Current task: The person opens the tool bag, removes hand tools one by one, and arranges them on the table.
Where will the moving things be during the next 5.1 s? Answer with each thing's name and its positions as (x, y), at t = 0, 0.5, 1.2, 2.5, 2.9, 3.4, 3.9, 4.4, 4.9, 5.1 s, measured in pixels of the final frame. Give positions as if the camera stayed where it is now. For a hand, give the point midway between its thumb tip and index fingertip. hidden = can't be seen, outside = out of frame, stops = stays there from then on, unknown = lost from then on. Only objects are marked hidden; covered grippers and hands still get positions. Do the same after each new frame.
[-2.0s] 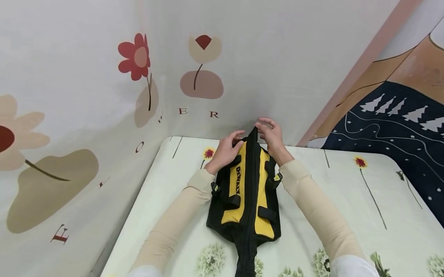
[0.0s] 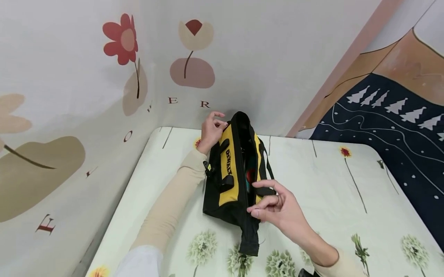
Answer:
left hand: (220, 120) (220, 121) (227, 130) (213, 158) (206, 158) (212, 157) stops
right hand: (247, 198) (248, 214) (263, 169) (272, 169) (279, 169) (274, 163) (267, 143) (231, 150) (229, 161) (232, 162)

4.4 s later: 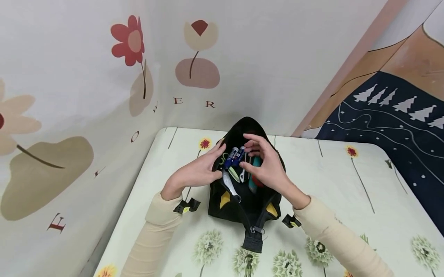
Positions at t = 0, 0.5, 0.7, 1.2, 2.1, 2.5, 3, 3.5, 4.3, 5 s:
right hand: (237, 150) (235, 160) (237, 162) (241, 166) (245, 170) (246, 172) (249, 173) (248, 175) (244, 173) (243, 170)

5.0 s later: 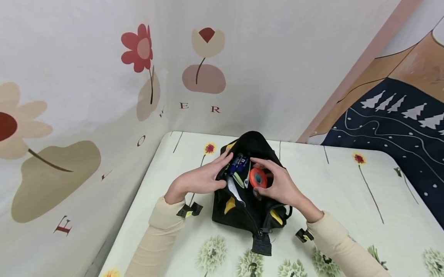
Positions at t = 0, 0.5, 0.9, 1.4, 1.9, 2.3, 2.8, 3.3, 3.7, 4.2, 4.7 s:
red tape roll: (258, 178) (260, 178) (264, 176) (277, 170) (294, 167) (304, 167) (307, 170) (301, 175) (299, 180) stops
right hand: (247, 174) (250, 175) (255, 174) (269, 167) (286, 163) (297, 162) (299, 164) (293, 170) (289, 176) (286, 182) (287, 182)

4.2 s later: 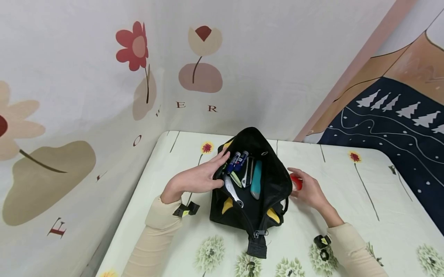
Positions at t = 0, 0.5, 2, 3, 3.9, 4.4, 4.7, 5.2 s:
right hand: (284, 181) (284, 181) (291, 152) (244, 165) (239, 173) (236, 170) stops

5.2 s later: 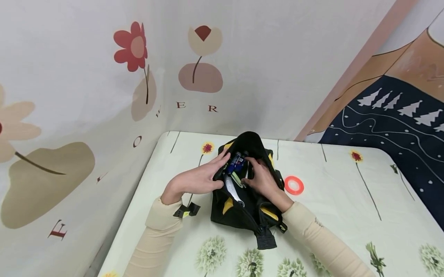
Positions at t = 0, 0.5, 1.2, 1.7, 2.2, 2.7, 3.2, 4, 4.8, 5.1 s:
silver and black utility knife: (248, 172) (249, 172) (249, 173) (248, 173) (249, 175) (249, 175) (249, 175) (259, 166) (296, 165) (304, 168)
right hand: (238, 170) (241, 173) (240, 174) (240, 177) (240, 179) (241, 178) (241, 177) (252, 170) (288, 167) (296, 169)

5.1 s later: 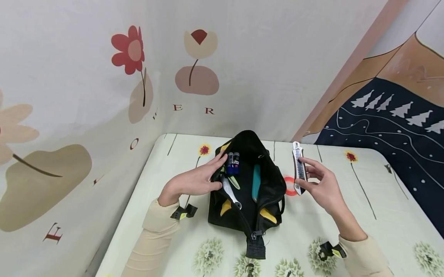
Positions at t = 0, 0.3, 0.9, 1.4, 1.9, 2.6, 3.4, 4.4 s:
silver and black utility knife: (300, 168) (303, 171) (307, 179) (306, 184) (305, 187) (306, 187) hidden (306, 187)
right hand: (292, 170) (296, 173) (301, 181) (300, 186) (299, 188) (303, 184) (286, 164) (236, 169)

